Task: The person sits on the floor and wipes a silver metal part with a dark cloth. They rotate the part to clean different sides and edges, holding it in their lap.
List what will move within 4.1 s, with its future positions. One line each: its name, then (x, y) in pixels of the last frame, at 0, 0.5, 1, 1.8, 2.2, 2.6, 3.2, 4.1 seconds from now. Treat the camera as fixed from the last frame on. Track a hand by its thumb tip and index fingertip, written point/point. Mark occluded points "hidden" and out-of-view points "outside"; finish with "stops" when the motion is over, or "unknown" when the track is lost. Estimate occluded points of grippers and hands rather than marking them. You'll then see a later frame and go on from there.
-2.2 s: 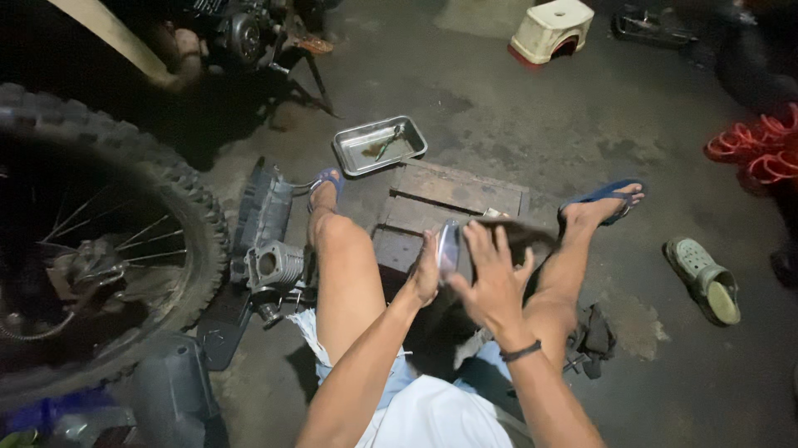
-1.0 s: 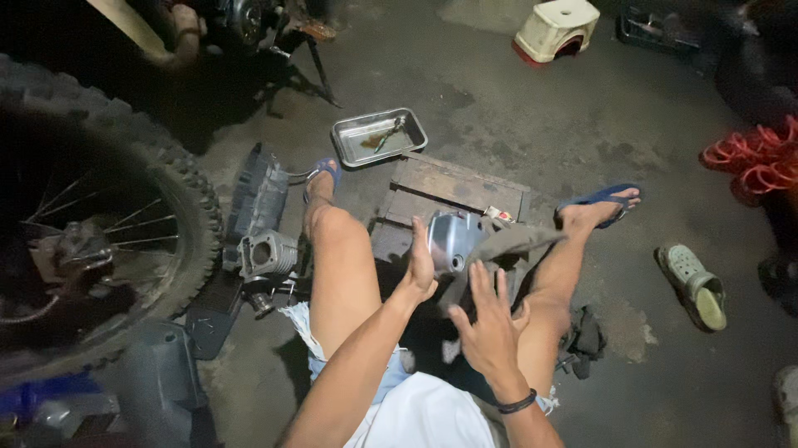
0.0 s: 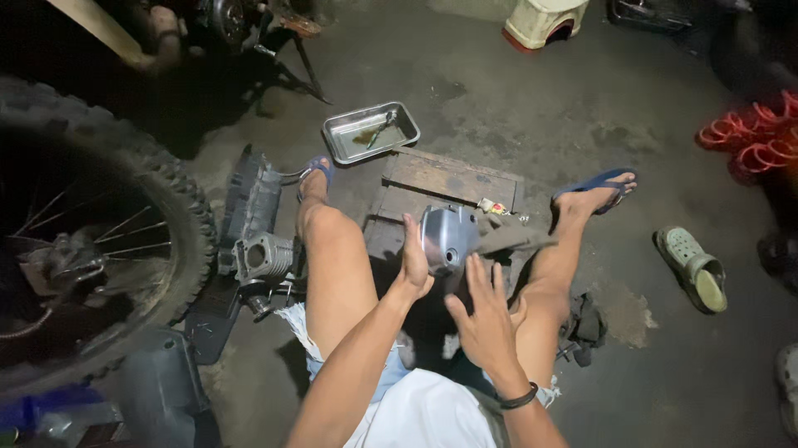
left hand: (402, 217)/(425, 212) (400, 223)/(422, 219) (413, 219)/(439, 209) (409, 225)/(436, 214) (406, 219)/(445, 210) (407, 205)/(435, 215) (391, 209)/(449, 216) (429, 225)/(465, 221)
right hand: (448, 296)/(468, 259) (448, 295)/(470, 261) (440, 302)/(465, 265) (461, 283)/(483, 253) (463, 272)/(479, 245) (467, 277)/(474, 252) (471, 284)/(476, 254) (499, 289)/(506, 255)

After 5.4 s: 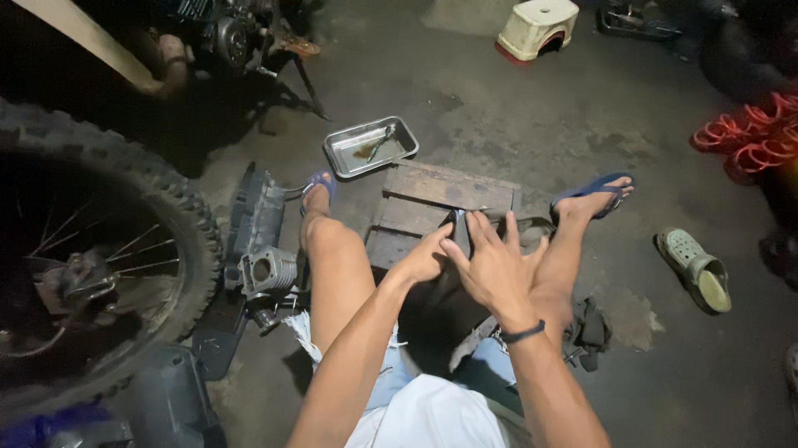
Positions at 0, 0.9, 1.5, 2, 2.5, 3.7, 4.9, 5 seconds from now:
dark cloth: (514, 243) (511, 254) (507, 247) (510, 237) (521, 234) (507, 234) (513, 256) (508, 259)
left hand: (456, 259)/(470, 228) (456, 252)/(473, 227) (456, 250)/(471, 226) (463, 249)/(479, 223) (464, 257)/(473, 232) (466, 257)/(469, 230) (478, 253)/(474, 231) (472, 259)/(472, 234)
right hand: (446, 242)/(467, 217) (442, 285)/(466, 247) (443, 251)/(463, 222) (441, 249)/(465, 218) (447, 254)/(470, 221) (448, 257)/(473, 227) (456, 286)/(482, 250) (456, 252)/(479, 227)

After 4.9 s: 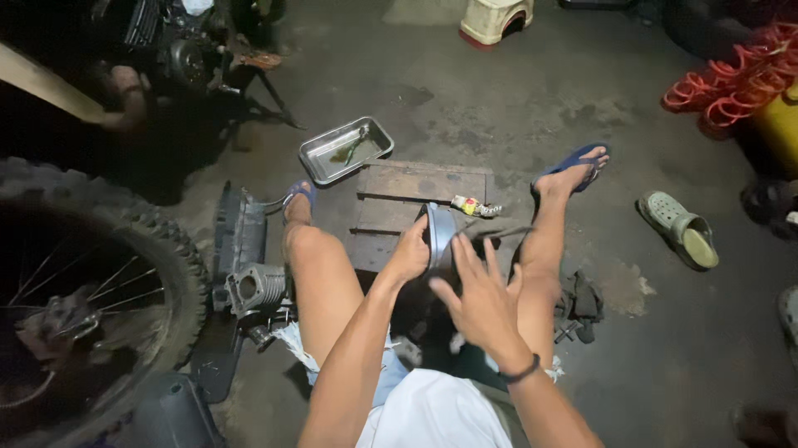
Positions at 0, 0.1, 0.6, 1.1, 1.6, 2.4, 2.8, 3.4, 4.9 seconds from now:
right hand: (432, 280)/(455, 241) (429, 246)/(450, 218) (433, 238)/(447, 213) (437, 235)/(457, 211) (440, 242)/(460, 221) (435, 277)/(456, 240) (435, 281)/(456, 245) (434, 252)/(454, 223) (417, 303)/(439, 264)

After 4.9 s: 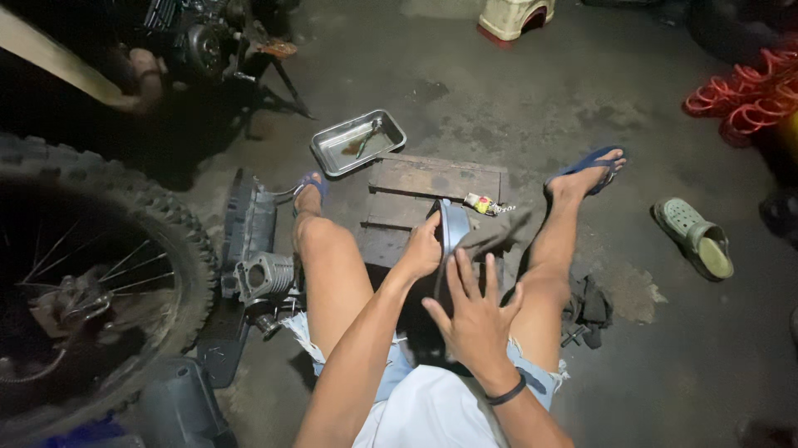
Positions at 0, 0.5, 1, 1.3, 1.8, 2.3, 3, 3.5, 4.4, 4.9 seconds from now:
silver metal engine cover: (453, 229) (447, 227) (446, 227) (445, 229) (445, 226) (442, 228) (451, 236) (443, 237) (438, 233) (439, 247)
dark cloth: (491, 248) (484, 233) (487, 232) (479, 235) (478, 230) (485, 224) (494, 254) (475, 279) (465, 276) (480, 280)
left hand: (469, 241)/(463, 212) (459, 237)/(458, 214) (458, 245)/(455, 225) (457, 236)/(455, 221) (454, 236)/(452, 218) (460, 243)/(455, 220) (465, 238)/(456, 217) (458, 237)/(447, 233) (439, 241)/(444, 228) (439, 231)/(447, 234)
right hand: (425, 301)/(449, 263) (425, 247)/(449, 215) (427, 249)/(451, 216) (424, 285)/(448, 247) (430, 271)/(452, 231) (429, 239)/(452, 210) (458, 272)/(474, 239) (493, 274)/(495, 251) (472, 263)/(470, 241) (515, 271)/(516, 249)

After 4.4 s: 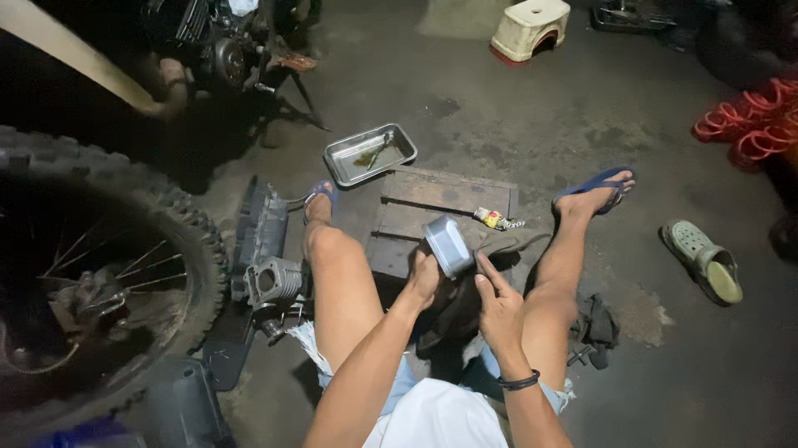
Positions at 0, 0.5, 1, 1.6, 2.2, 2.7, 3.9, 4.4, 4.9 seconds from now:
silver metal engine cover: (448, 245) (449, 259) (473, 230) (475, 233) (467, 233) (466, 230) stops
dark cloth: (474, 289) (488, 293) (513, 260) (518, 257) (521, 237) (506, 248) (506, 246) (498, 245) (496, 234)
left hand: (448, 253)/(454, 240) (449, 243)/(457, 246) (468, 242)/(466, 221) (474, 243)/(476, 224) (472, 243)/(478, 220) (472, 243)/(477, 222) (476, 238)/(477, 226) (471, 237)/(475, 222) (469, 228)/(475, 216)
right hand: (481, 275)/(479, 254) (523, 286)/(524, 263) (462, 277)/(472, 246) (457, 275)/(480, 239) (452, 245)/(475, 213) (449, 243)/(472, 211) (454, 232)/(473, 208) (448, 236)/(472, 201) (440, 238)/(463, 204)

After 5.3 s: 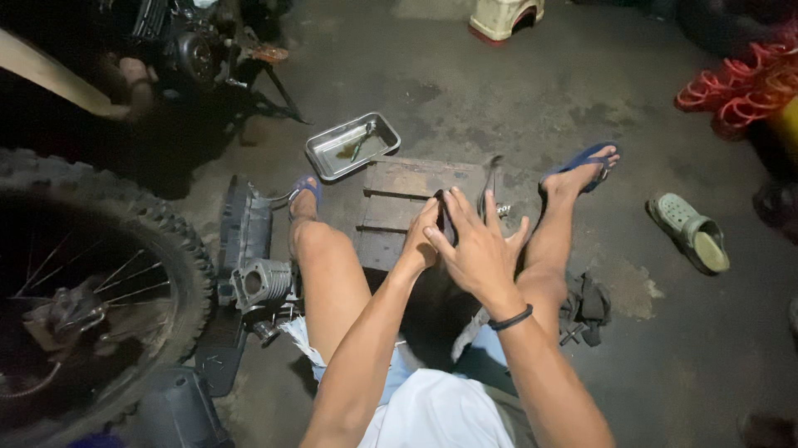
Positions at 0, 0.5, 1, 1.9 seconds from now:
silver metal engine cover: (446, 218) (444, 209) (401, 212) (405, 238)
dark cloth: (484, 214) (471, 213) (463, 219) (467, 222)
left hand: (451, 218)/(461, 203) (445, 228)/(439, 203) (407, 218)/(405, 212) (355, 211)/(370, 215)
right hand: (428, 230)/(446, 196) (429, 214)/(445, 182) (446, 238)/(460, 208) (469, 246)/(480, 225)

